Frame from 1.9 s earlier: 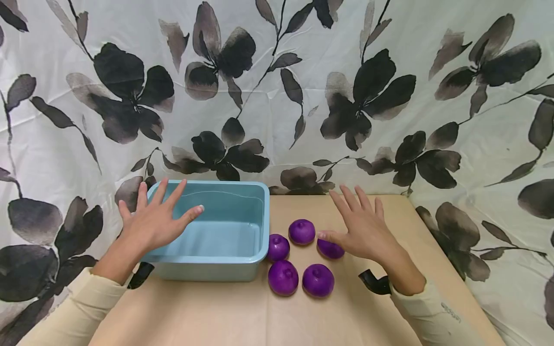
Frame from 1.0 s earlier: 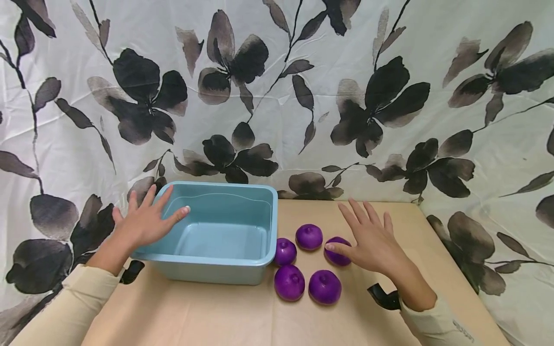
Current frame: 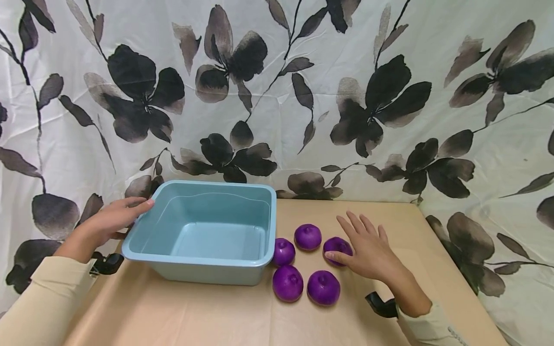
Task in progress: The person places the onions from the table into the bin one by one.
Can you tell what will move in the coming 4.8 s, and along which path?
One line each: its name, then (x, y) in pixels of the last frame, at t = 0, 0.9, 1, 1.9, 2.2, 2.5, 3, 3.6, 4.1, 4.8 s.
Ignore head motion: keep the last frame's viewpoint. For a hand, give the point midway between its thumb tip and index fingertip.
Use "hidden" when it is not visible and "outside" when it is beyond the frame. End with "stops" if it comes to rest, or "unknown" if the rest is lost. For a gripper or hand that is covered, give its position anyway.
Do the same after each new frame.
purple onion: (338, 252) (338, 252) (338, 252) (336, 253) (335, 254) (338, 251) (333, 243) (317, 236) (296, 228) (272, 215)
left hand: (151, 201) (152, 216) stops
right hand: (339, 236) (342, 245) (342, 247) (340, 254) (340, 254) (341, 251) (335, 243) (318, 236) (299, 227) (277, 214)

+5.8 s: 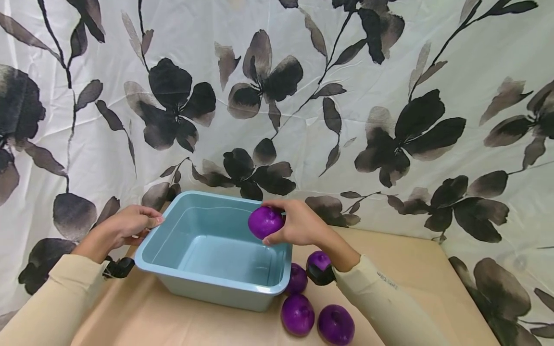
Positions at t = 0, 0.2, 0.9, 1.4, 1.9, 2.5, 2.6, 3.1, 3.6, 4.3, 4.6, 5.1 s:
purple onion: (266, 223) (259, 222) (237, 216) (223, 215) (211, 217) (204, 224) (204, 223) (202, 227) (200, 230) (201, 235) (200, 236) (203, 243)
right hand: (268, 225) (261, 223) (239, 216) (226, 214) (213, 219) (207, 224) (207, 225) (205, 228) (203, 231) (205, 235) (205, 237) (207, 241)

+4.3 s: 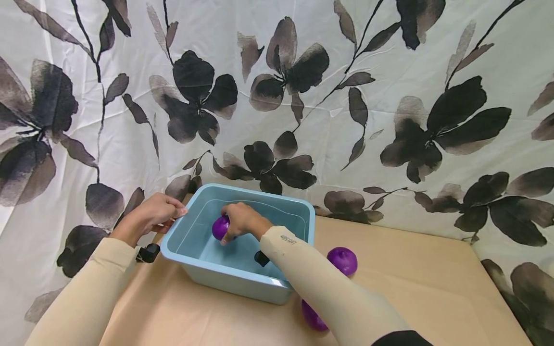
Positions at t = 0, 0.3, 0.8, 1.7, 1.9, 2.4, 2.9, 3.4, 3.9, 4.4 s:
purple onion: (222, 228) (222, 229) (224, 237) (234, 243) stops
right hand: (227, 228) (226, 230) (228, 234) (263, 223) (292, 233) (368, 274) (362, 315) (361, 329) (358, 331) (356, 325)

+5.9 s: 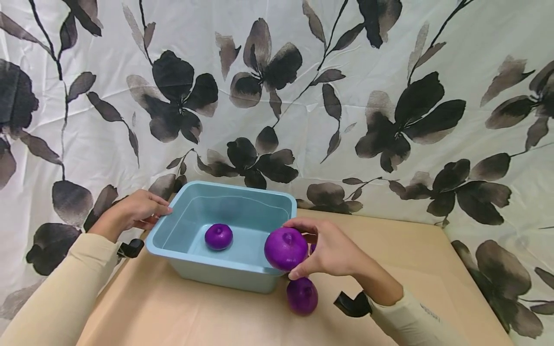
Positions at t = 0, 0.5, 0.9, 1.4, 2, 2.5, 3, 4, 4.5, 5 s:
purple onion: (286, 249) (254, 234) (237, 224) (214, 222) (198, 222) (194, 229) (193, 235) (192, 246) (192, 247) (203, 253)
right hand: (290, 254) (259, 236) (242, 228) (219, 223) (203, 221) (200, 231) (198, 236) (199, 244) (199, 245) (210, 216)

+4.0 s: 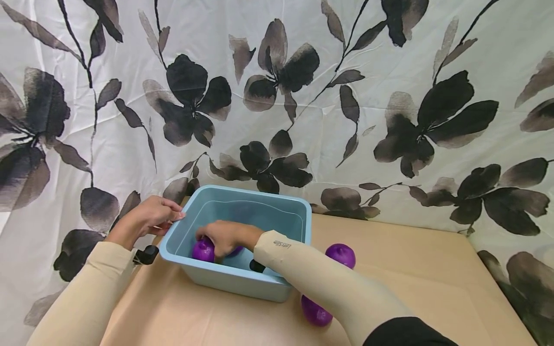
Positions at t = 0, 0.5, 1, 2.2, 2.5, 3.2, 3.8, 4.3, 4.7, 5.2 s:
purple onion: (204, 251) (205, 252) (215, 258) stops
purple onion: (316, 309) (316, 309) (316, 309) (316, 309) (318, 307) (314, 313) (321, 310) (327, 297) (318, 266) (292, 237)
right hand: (212, 250) (212, 251) (223, 221) (330, 304) (325, 312) (320, 316) (325, 313) (332, 298) (323, 268) (296, 239)

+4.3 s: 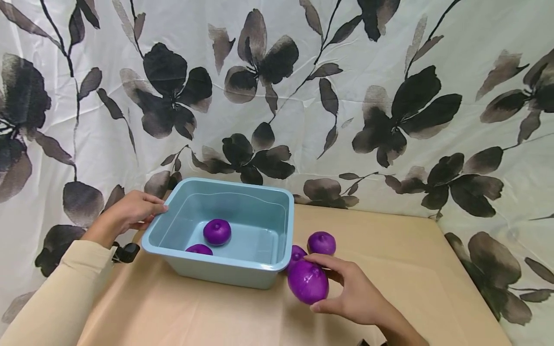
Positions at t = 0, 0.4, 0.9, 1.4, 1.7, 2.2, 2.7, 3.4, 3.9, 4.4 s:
purple onion: (307, 282) (299, 253) (274, 227) (253, 212) (241, 208) (231, 203) (229, 210) (233, 218) (235, 221) (236, 223)
right hand: (312, 282) (303, 255) (278, 229) (254, 212) (244, 211) (236, 205) (236, 212) (240, 219) (242, 223) (243, 226)

